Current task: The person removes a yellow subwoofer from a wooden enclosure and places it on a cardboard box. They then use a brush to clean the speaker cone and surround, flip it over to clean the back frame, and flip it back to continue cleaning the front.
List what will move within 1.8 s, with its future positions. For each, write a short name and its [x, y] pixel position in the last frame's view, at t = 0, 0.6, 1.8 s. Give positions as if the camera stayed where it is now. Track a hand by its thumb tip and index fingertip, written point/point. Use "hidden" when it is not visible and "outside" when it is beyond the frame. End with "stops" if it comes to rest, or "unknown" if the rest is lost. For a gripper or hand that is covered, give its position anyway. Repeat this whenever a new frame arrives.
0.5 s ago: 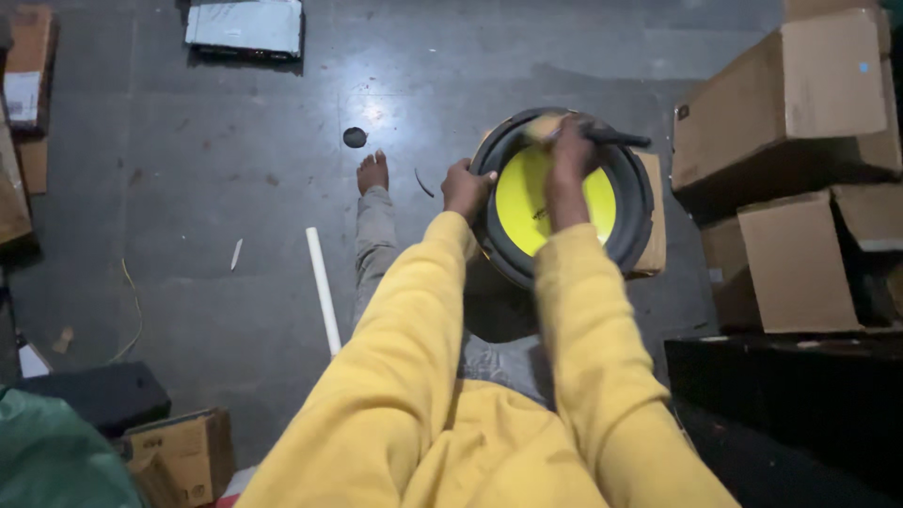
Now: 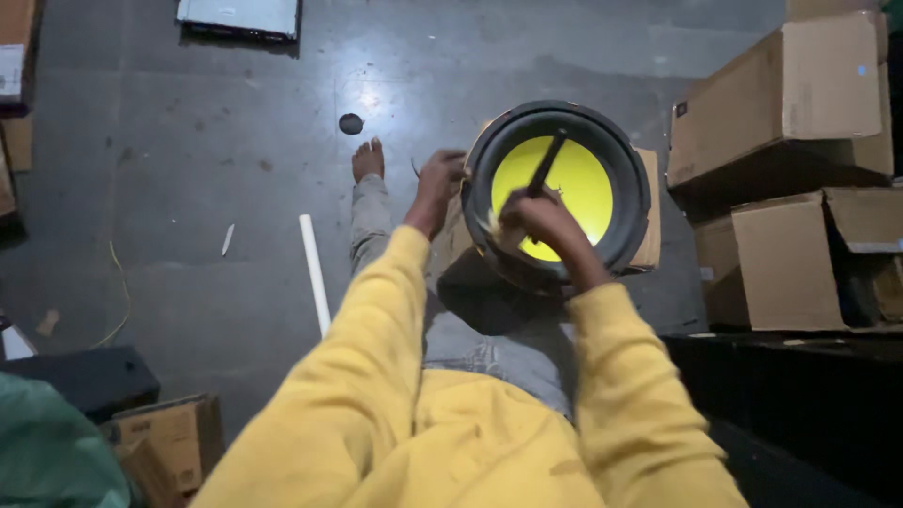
black-handled paintbrush: [531, 193] [676, 149] [599, 192]
left hand: [475, 167]/[474, 155] [525, 124]/[511, 114] [553, 122]/[517, 119]
right hand: [513, 205]/[509, 205] [648, 126]/[642, 128] [597, 188]/[584, 179]

